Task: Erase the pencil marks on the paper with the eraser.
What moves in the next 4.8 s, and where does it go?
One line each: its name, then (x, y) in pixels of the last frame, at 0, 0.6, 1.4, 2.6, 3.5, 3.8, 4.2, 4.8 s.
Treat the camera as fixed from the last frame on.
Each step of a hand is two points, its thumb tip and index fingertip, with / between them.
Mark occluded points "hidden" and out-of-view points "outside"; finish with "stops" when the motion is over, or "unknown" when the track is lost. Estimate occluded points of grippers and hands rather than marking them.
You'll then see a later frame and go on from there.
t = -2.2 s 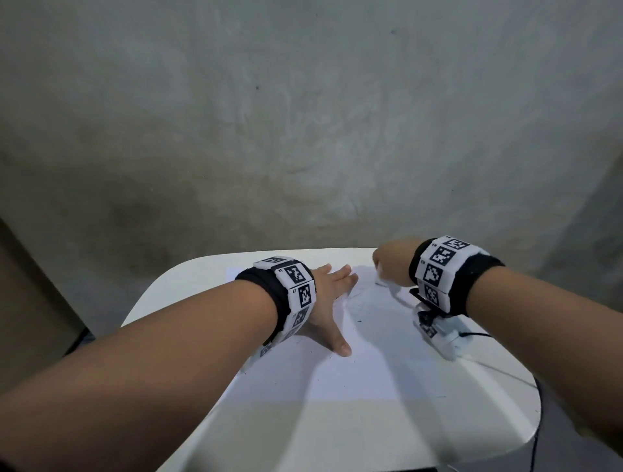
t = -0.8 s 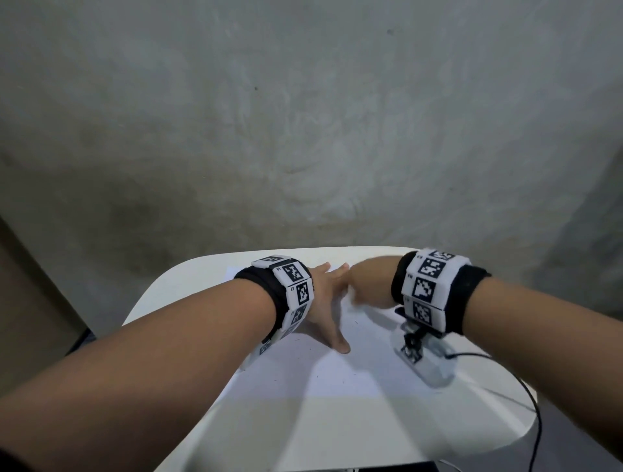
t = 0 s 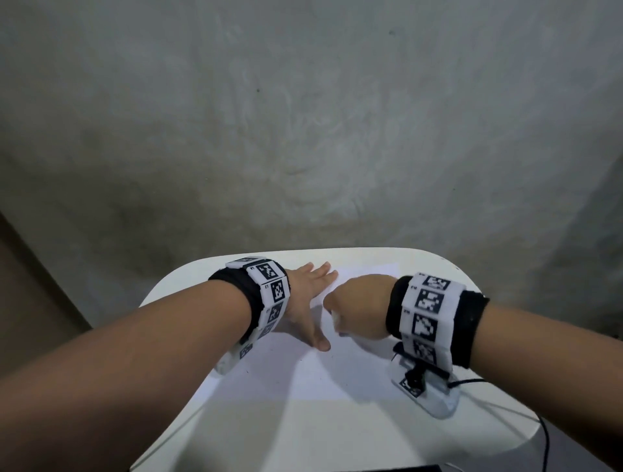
white eraser: (337, 323) (341, 299) (327, 313) (339, 287) (337, 292) (373, 279) (376, 277) (349, 293)
left hand: (325, 347)/(336, 268) (325, 348)/(337, 271) (325, 346)/(339, 266) (307, 353)/(321, 271) stops
right hand: (342, 318)/(341, 307) (346, 300)/(346, 295) (339, 304)/(333, 290) (342, 291)/(344, 285) (342, 294)/(340, 289) (375, 274)/(378, 272) (380, 274)/(381, 275) (352, 295)/(357, 294)

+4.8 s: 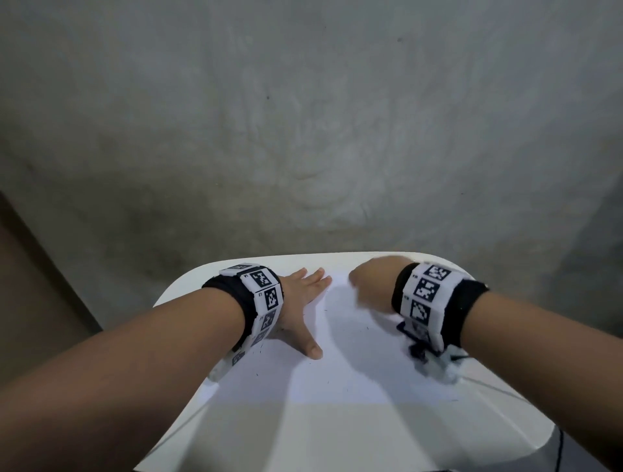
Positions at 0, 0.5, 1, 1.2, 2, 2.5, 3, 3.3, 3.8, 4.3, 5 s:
white eraser: (357, 297) (359, 304) (362, 305) (388, 268) (365, 282) (363, 285) (381, 271) (359, 282) (354, 285) (352, 282) (370, 271)
left hand: (315, 356)/(330, 275) (315, 356)/(329, 275) (316, 356)/(329, 275) (317, 358)/(330, 276) (358, 331)/(369, 267) (357, 331)/(368, 268) (350, 330)/(361, 264) (344, 331)/(355, 265) stops
right hand: (361, 299)/(365, 297) (362, 300)/(364, 302) (363, 302)/(369, 303) (397, 268)/(393, 275) (374, 278)/(369, 274) (371, 282)/(367, 278) (382, 274)/(388, 269) (361, 285)/(363, 277) (362, 285)/(363, 280) (358, 284)/(359, 280) (367, 276)/(371, 270)

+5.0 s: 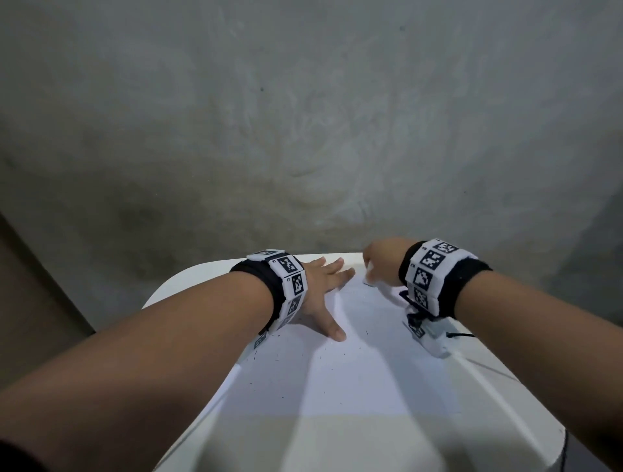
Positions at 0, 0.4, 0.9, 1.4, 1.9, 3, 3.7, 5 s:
white eraser: (369, 273) (353, 295) (343, 291) (341, 286) (336, 285) (353, 289) (358, 281) (324, 298)
left hand: (342, 337)/(352, 267) (342, 339)/(357, 265) (328, 341)/(335, 265) (329, 342)/(337, 265) (330, 340)/(335, 268) (327, 343)/(333, 268) (326, 341)/(331, 265) (298, 345)/(311, 268)
right hand: (366, 279)/(370, 272) (356, 294)/(351, 286) (349, 288)/(352, 284) (352, 288)/(348, 282) (342, 285)/(340, 279) (357, 293)/(359, 289) (359, 280)/(364, 278) (324, 298)/(325, 290)

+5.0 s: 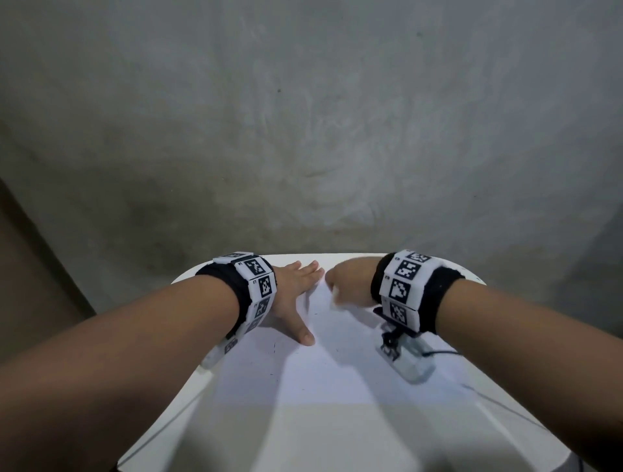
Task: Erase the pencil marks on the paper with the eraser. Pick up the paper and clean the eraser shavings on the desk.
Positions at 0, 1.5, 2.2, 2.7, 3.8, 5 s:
white eraser: (335, 297) (338, 339) (333, 365) (346, 338) (451, 265) hidden
left hand: (309, 342)/(322, 267) (311, 344)/(318, 265) (307, 339)/(320, 265) (308, 341)/(319, 267) (304, 357)/(318, 278) (246, 266)/(237, 260)
right hand: (335, 296)/(335, 289) (346, 337)/(350, 344) (342, 358)/(345, 366) (350, 333)/(351, 338) (455, 263)/(460, 273) (402, 267)/(408, 258)

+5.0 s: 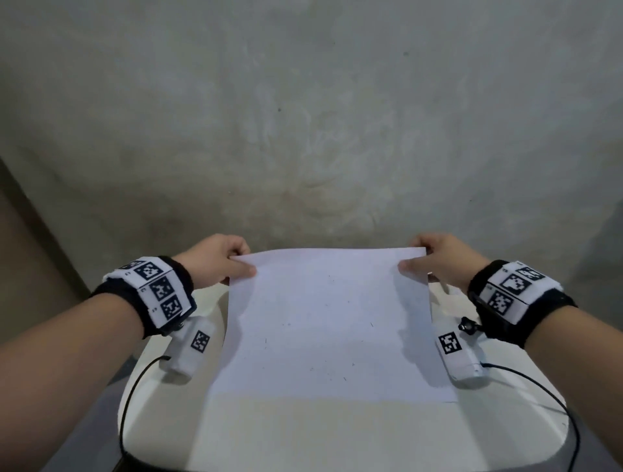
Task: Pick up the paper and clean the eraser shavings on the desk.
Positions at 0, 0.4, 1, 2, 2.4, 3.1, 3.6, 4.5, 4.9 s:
white sheet of paper: (331, 324) (330, 298) (346, 278) (331, 256) (324, 237) (320, 219) (258, 236) (126, 303) (145, 261)
left hand: (252, 272)/(243, 266) (240, 240)/(225, 234) (251, 288)/(257, 263) (249, 257)/(257, 251) (235, 240)/(249, 238) (249, 228)/(274, 231) (194, 230)/(212, 221) (63, 309)/(82, 307) (115, 246)/(116, 250)
right hand: (399, 269)/(405, 261) (415, 281)/(405, 266) (430, 288)/(426, 274) (418, 281)/(415, 273) (420, 231)/(414, 219) (262, 350)/(256, 327) (356, 267)/(362, 279) (290, 367)/(285, 329) (335, 339)/(352, 295)

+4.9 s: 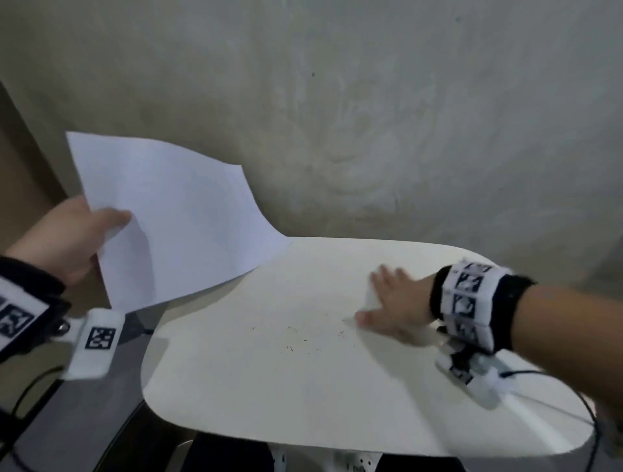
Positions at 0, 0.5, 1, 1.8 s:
white sheet of paper: (173, 222) (239, 215) (311, 242) (343, 261)
left hand: (139, 205)/(140, 210) (176, 201)/(187, 200) (266, 210)/(265, 208) (284, 251)/(276, 234)
right hand: (357, 317)/(374, 275) (336, 340)/(336, 295) (328, 371)/(334, 314) (396, 342)/(426, 300)

